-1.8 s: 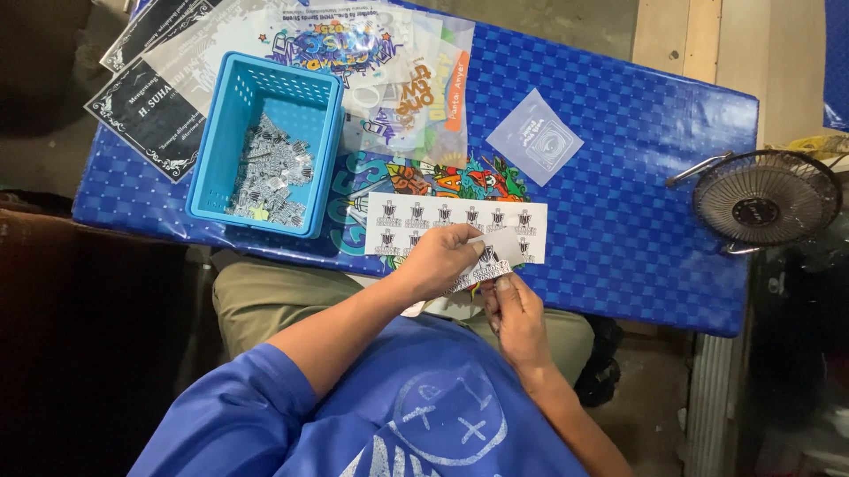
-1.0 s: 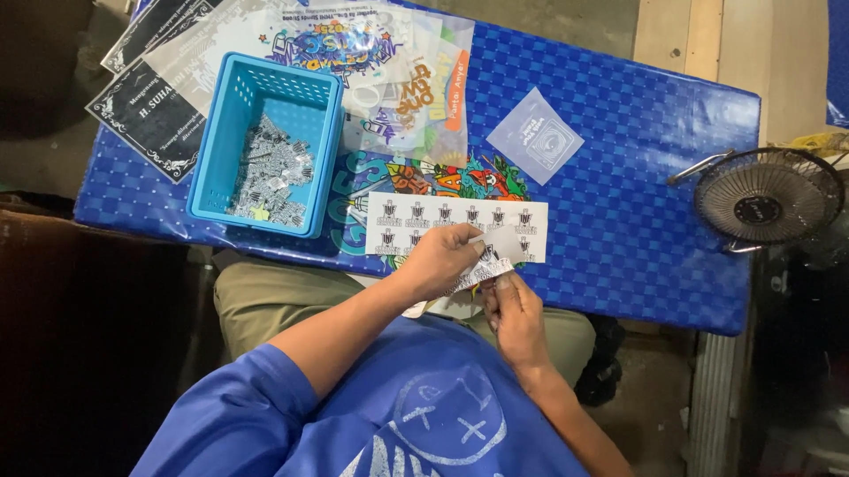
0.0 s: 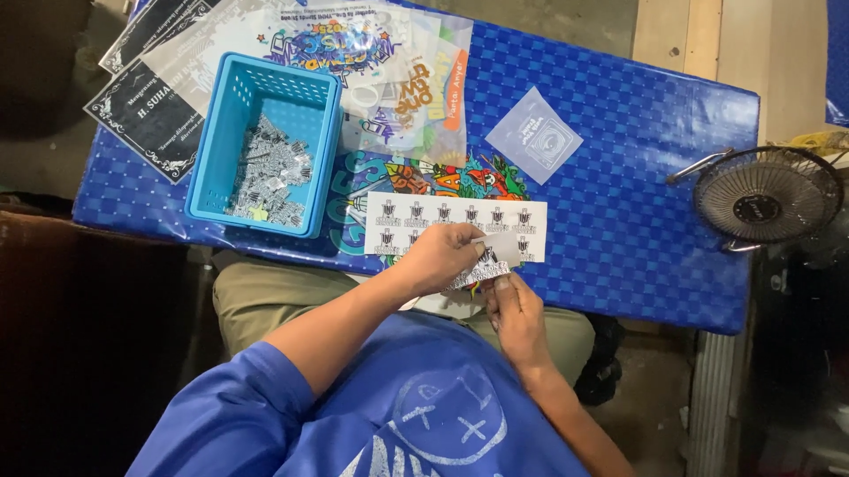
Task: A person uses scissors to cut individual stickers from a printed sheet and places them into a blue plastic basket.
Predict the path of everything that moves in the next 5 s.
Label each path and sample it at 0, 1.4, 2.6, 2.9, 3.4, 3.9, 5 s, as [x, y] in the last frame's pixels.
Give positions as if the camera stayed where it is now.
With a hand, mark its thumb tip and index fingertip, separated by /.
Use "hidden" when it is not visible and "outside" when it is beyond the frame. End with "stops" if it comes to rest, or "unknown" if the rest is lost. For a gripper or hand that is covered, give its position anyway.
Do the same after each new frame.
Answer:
narrow printed sticker strip: [474, 273] [478, 274] [479, 276] [479, 277] [481, 276] [481, 277] [499, 274]
small red-handled scissors: [491, 284] [493, 284] [493, 286] [493, 286] [494, 286] [495, 286] [557, 271]
left hand: [475, 250]/[489, 247] [482, 250]/[493, 249] [481, 257]/[494, 251] [480, 258]/[495, 252] [483, 259]/[496, 253] [482, 257]/[495, 251] [484, 267]/[493, 264]
right hand: [499, 278]/[489, 309] [503, 276]/[489, 300] [506, 274]/[489, 299] [504, 272]/[490, 302] [505, 275]/[492, 302] [508, 275]/[495, 302] [538, 275]/[542, 281]

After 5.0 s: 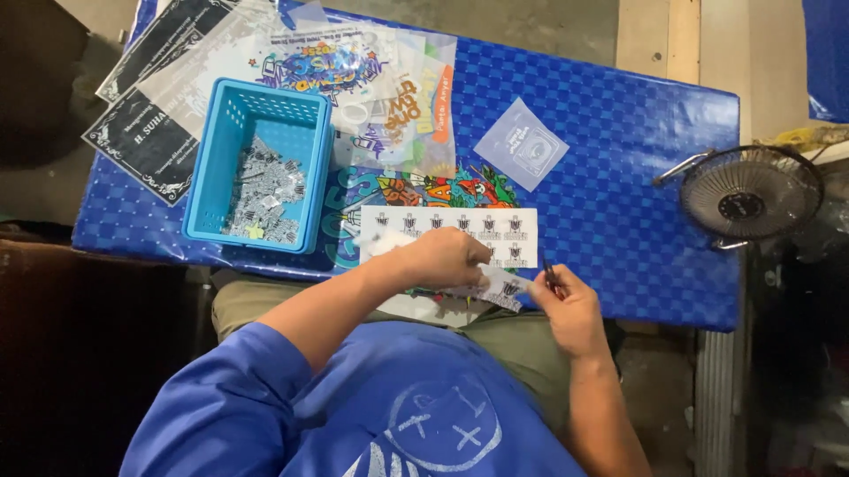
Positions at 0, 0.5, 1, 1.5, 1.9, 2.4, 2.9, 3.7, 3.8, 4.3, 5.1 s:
narrow printed sticker strip: [494, 282] [452, 238] [450, 238] [453, 229] [446, 237] [436, 229] [432, 221] [439, 221] stops
small red-handled scissors: [550, 277] [531, 268] [531, 255] [530, 251] [503, 272] [492, 271] [486, 295] [467, 279] stops
left hand: [478, 276]/[488, 272] [499, 284]/[501, 282] [479, 273]/[478, 263] [463, 277]/[457, 262] [452, 249]/[444, 261] [449, 253]/[445, 252] [440, 245]/[437, 247] [453, 247]/[452, 244] stops
right hand: [533, 282]/[537, 288] [509, 272]/[519, 285] [512, 259]/[515, 269] [510, 251]/[514, 268] [482, 271]/[484, 285] [495, 279]/[471, 289] [494, 282]/[468, 300] [475, 289]/[458, 304] stops

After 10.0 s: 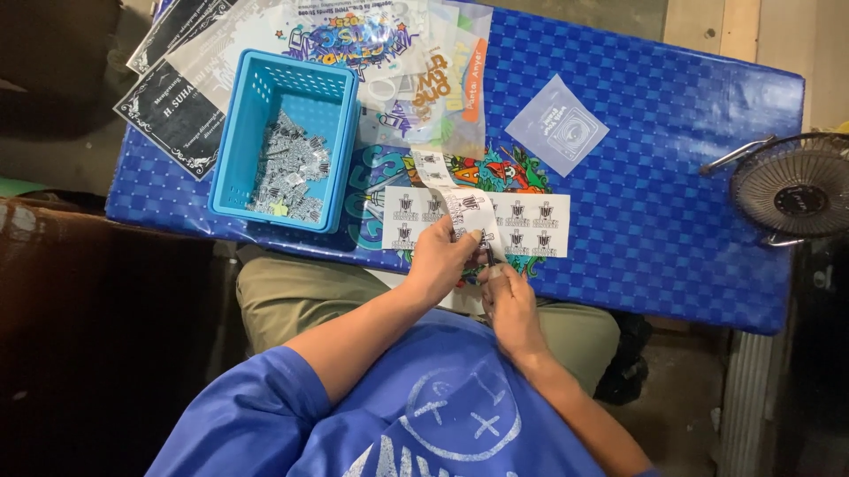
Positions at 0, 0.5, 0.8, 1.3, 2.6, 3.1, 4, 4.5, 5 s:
narrow printed sticker strip: [466, 205] [465, 206] [464, 206] [466, 207] [454, 207] [465, 226] [489, 240] [485, 266] [488, 264]
small red-handled scissors: [491, 261] [490, 262] [490, 262] [490, 262] [519, 254] [529, 263] [523, 269] [529, 282] [521, 291]
left hand: [476, 235]/[477, 234] [478, 234]/[477, 234] [477, 235]/[476, 236] [476, 235]/[478, 236] [468, 226]/[465, 225] [477, 236]/[475, 203] [493, 214]/[499, 212] [497, 237]/[501, 244] [498, 231]/[498, 239]
right hand: [498, 270]/[481, 284] [498, 268]/[480, 283] [498, 268]/[480, 282] [498, 270]/[480, 283] [500, 253]/[514, 244] [511, 271]/[522, 250] [535, 256]/[504, 288] [545, 251]/[516, 305] [524, 264]/[504, 297]

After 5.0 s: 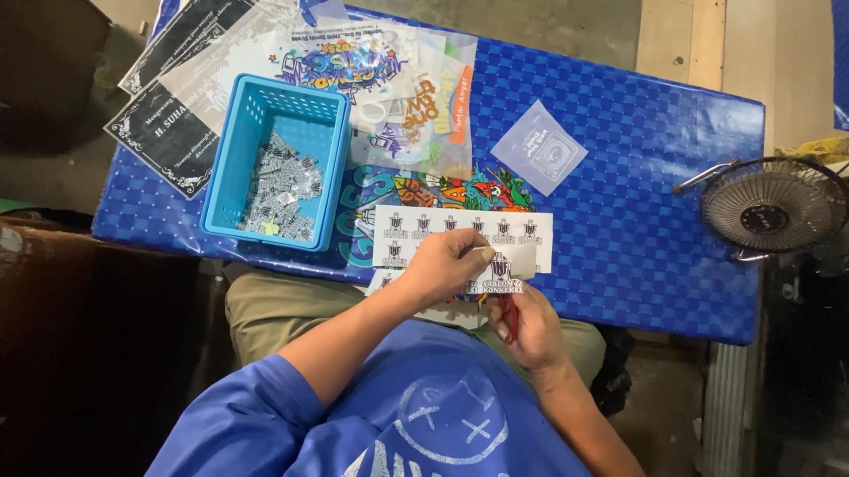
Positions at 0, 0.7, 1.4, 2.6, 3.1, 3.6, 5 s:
small red-handled scissors: [509, 306] [494, 297] stops

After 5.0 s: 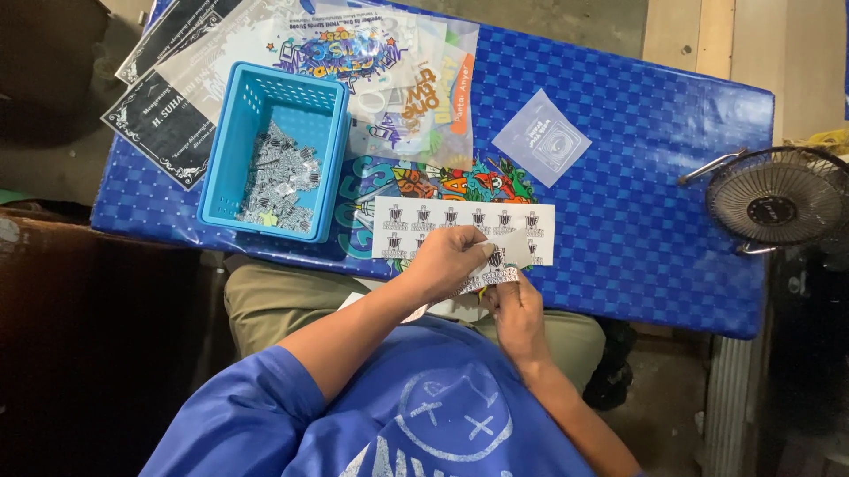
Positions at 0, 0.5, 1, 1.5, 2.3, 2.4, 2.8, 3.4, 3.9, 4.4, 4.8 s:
narrow printed sticker strip: [474, 281] [474, 281] [474, 280] [471, 281] [470, 281] [470, 281] [468, 281] [470, 278] [471, 274] [475, 274] [428, 209]
small red-handled scissors: [495, 291] [495, 291] [495, 292] [489, 292] [492, 293] [492, 293] [498, 293] [504, 282] [507, 275] [506, 270] [510, 262]
left hand: [486, 249]/[488, 255] [485, 249]/[487, 256] [489, 251]/[487, 256] [485, 255]/[484, 261] [484, 253]/[484, 257] [485, 253]/[485, 258] [484, 253]/[486, 261] [487, 256]/[489, 262] [490, 256]/[496, 259] [494, 256]/[499, 258] [501, 243]/[504, 224]

